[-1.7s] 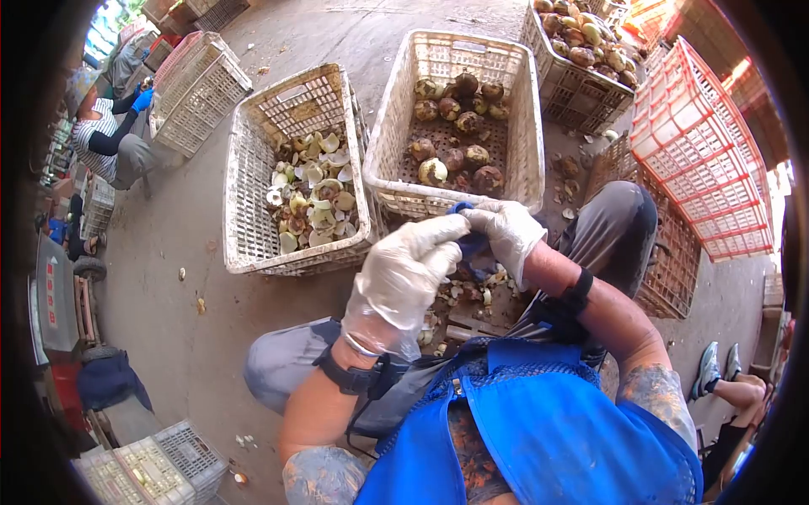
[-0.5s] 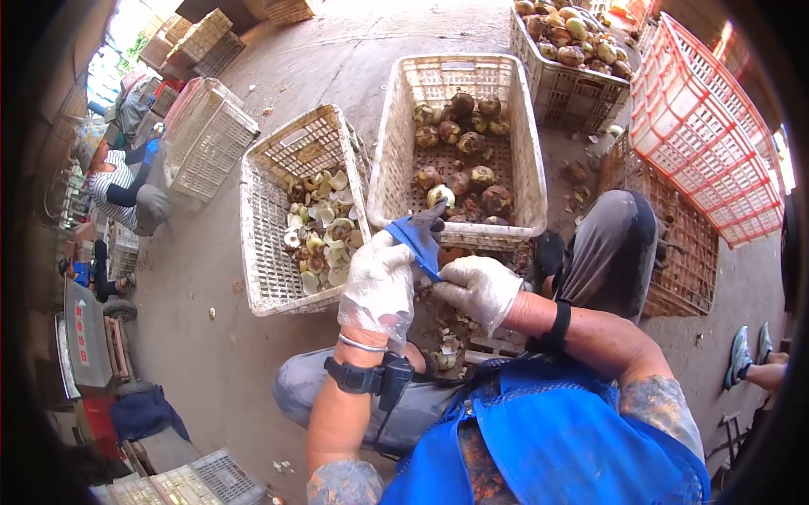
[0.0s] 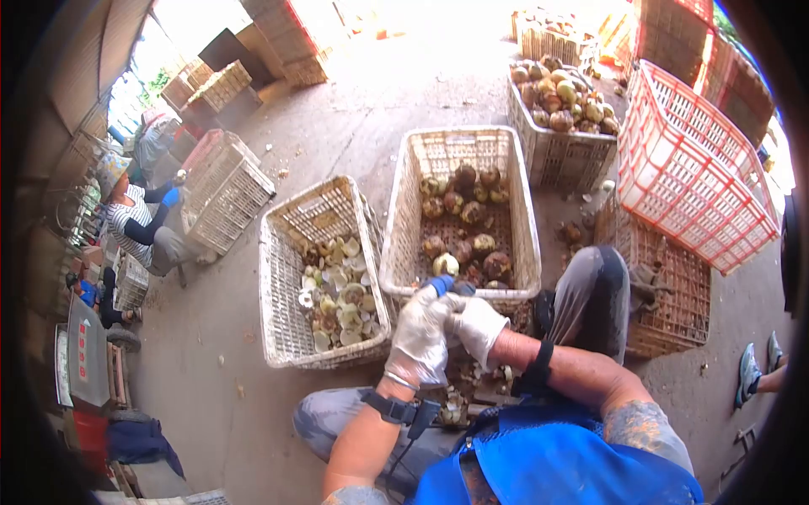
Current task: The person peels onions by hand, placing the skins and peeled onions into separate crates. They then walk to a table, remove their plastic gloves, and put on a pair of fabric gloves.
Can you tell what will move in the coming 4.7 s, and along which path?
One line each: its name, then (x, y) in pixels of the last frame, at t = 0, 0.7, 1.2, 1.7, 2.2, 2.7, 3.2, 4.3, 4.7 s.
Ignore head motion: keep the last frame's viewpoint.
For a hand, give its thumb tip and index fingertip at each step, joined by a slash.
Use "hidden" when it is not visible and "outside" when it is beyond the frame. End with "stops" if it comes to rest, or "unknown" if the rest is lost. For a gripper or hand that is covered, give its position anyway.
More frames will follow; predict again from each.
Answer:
blue and black work glove: (445, 289) (430, 309) (422, 292) (429, 295) (434, 300) (449, 297) (407, 275) (405, 277) (412, 282)
left hand: (449, 296)/(455, 286) (440, 307)/(438, 306) (435, 285)/(444, 283) (450, 298)/(452, 303) (442, 290)/(463, 282) (444, 287)/(470, 272) (396, 240)/(443, 230) (384, 243)/(427, 223) (390, 252)/(437, 224)
right hand: (437, 325)/(431, 321) (437, 350)/(437, 347) (431, 348)/(428, 343) (430, 339)/(439, 337) (429, 355)/(434, 349) (431, 353)/(442, 349) (438, 299)/(433, 294) (435, 339)/(423, 327) (432, 319)/(411, 304)

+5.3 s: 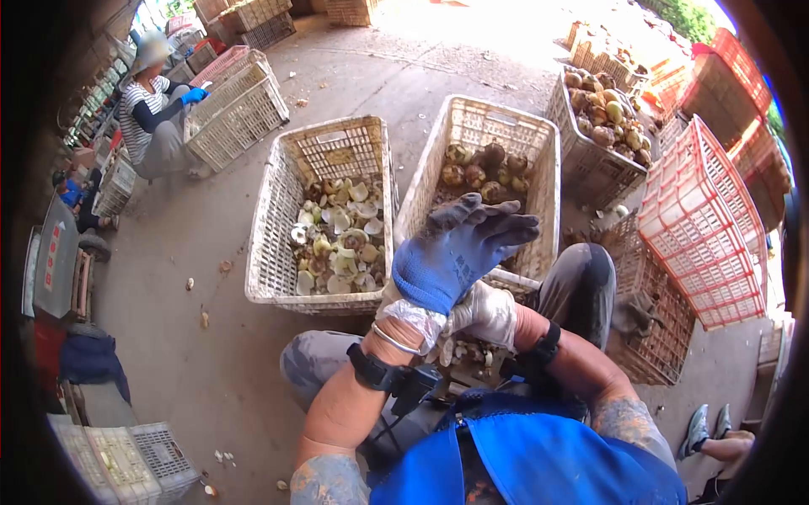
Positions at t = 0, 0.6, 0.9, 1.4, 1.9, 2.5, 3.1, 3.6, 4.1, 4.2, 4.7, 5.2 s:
blue and black work glove: (458, 250) (445, 248) (462, 264) (454, 260) (434, 261) (431, 255) (434, 244) (427, 248) (464, 285) (466, 289) (461, 278) (476, 302)
left hand: (474, 229)/(507, 210) (467, 255)/(468, 247) (488, 282)/(488, 273) (479, 278)/(477, 267) (451, 254)/(441, 257) (457, 230)/(461, 228) (403, 187)/(469, 177) (436, 193)/(450, 182) (495, 241)/(508, 213) (507, 256)/(514, 223) (480, 234)/(494, 217) (526, 275)/(515, 245)
right hand: (432, 332)/(411, 297) (450, 299)/(448, 283) (459, 319)/(465, 313) (452, 317)/(459, 313) (459, 305)/(466, 298) (456, 291)/(455, 291) (449, 294)/(443, 300) (467, 283)/(456, 271) (503, 290)/(490, 271) (497, 297)/(485, 279) (524, 275)/(488, 252) (500, 289)/(489, 288)

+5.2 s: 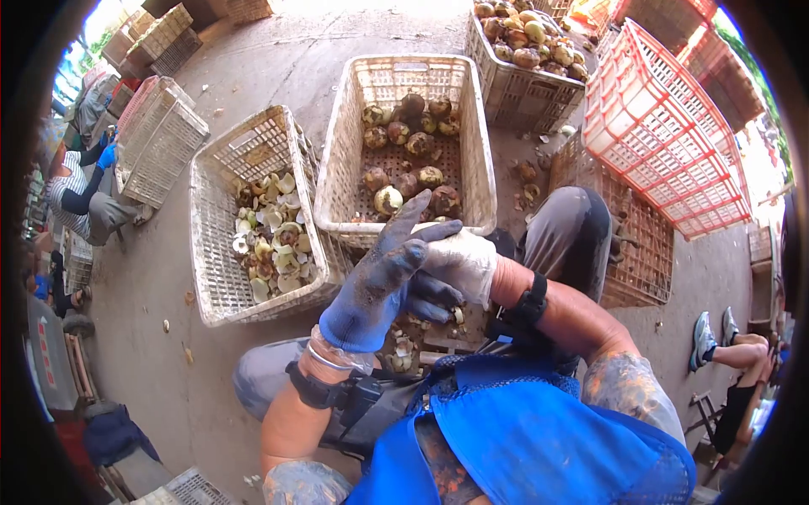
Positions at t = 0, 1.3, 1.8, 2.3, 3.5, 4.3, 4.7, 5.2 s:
blue and black work glove: (388, 278) (404, 300) (373, 290) (404, 313) (363, 264) (341, 230) (335, 240) (330, 241)
left hand: (419, 240)/(422, 201) (431, 265)/(459, 253) (412, 278)/(425, 258) (425, 300)/(428, 291) (390, 244)/(388, 219) (363, 193)/(371, 173) (344, 190)/(349, 182) (337, 183)/(324, 163)
right hand: (416, 256)/(406, 256) (430, 271)/(468, 330) (410, 304)/(386, 244) (402, 338)/(360, 299) (383, 347)/(387, 340) (357, 307)/(350, 290) (360, 297)/(366, 279) (356, 326)/(361, 308)

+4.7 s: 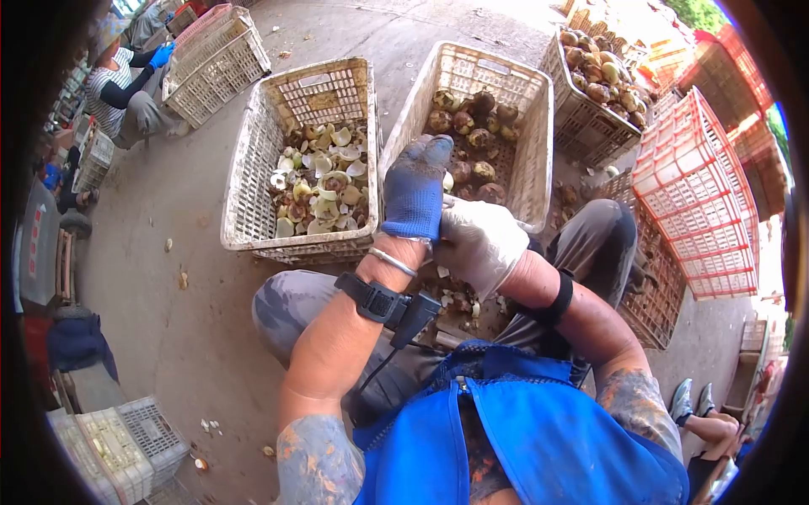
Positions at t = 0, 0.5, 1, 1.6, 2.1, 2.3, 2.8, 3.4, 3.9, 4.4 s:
blue and black work glove: (417, 186) (418, 182) (407, 159) (406, 190) (431, 206) (432, 205) (445, 219) (440, 227) (455, 246) (441, 231)
left hand: (443, 142)/(440, 140) (451, 128)/(424, 114) (367, 88)/(432, 80) (402, 111)/(447, 110) (441, 136)/(479, 149) (444, 133)/(481, 147) (494, 168)/(502, 155) (488, 214)/(489, 188) (513, 236)/(507, 208) (479, 209)/(472, 186)
right hand: (428, 246)/(438, 231) (417, 273)/(427, 257) (417, 230)/(404, 222) (468, 203)/(464, 179) (492, 220)/(495, 208) (497, 218)/(491, 196) (472, 241)/(482, 227) (488, 241)/(482, 208) (488, 294)/(485, 263) (444, 287)/(431, 229)

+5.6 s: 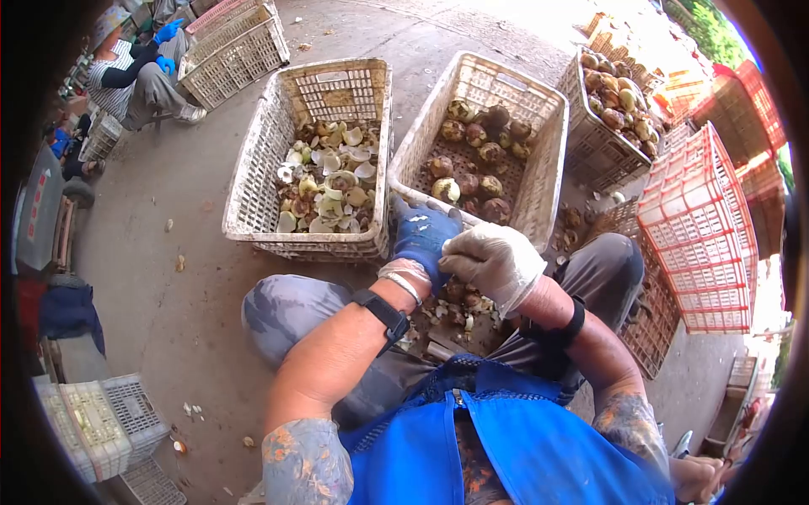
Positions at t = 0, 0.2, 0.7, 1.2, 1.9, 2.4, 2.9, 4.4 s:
blue and black work glove: (425, 235) (425, 236) (426, 247) (440, 251) (441, 273) (441, 269) (448, 239) (424, 206)
left hand: (455, 230)/(449, 209) (457, 232)/(445, 216) (461, 245)/(452, 224) (475, 260)/(471, 240) unknown
right hand: (448, 266)/(451, 251) (436, 280)/(443, 270) (440, 281)/(442, 278) (445, 305)/(449, 305) (454, 289)/(438, 279) (445, 310)/(451, 295) (432, 294)/(433, 288) (413, 284)/(412, 281)

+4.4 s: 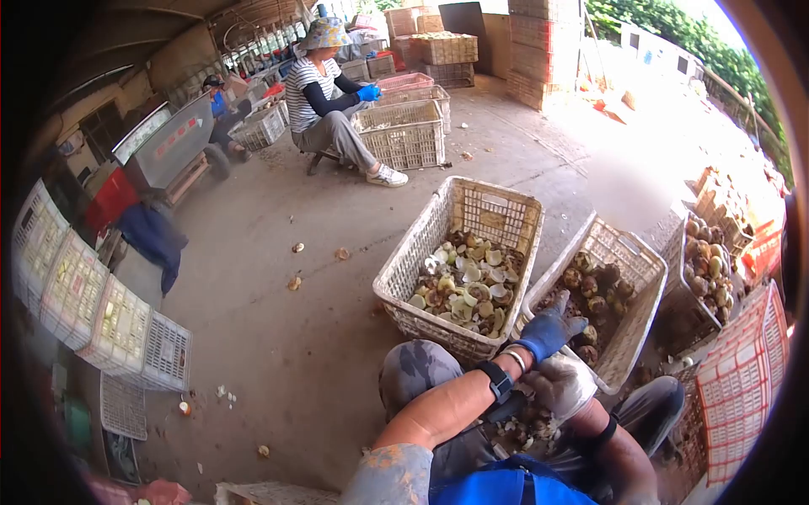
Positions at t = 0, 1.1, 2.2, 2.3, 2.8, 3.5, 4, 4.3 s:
blue and black work glove: (551, 331) (560, 319) (580, 375) (577, 375) (591, 350) (489, 370) (498, 375) (493, 363)
grey and brown work glove: (669, 448) (669, 448) (665, 439) (667, 432) (638, 365) (542, 382) (553, 400) (532, 368)
left hand: (582, 323)/(564, 298) (591, 270)/(596, 271) (614, 376)/(604, 365) (612, 377)/(603, 366) (620, 360)/(636, 322) (521, 385)/(536, 375) (529, 385)/(541, 377) (532, 364)/(538, 358)
right hand: (532, 380)/(531, 378) (580, 359)/(576, 352) (677, 440)/(682, 427) (678, 437)/(683, 424) (649, 360)/(635, 377) (583, 375)/(581, 340) (587, 380)/(585, 375) (581, 367)/(584, 356)

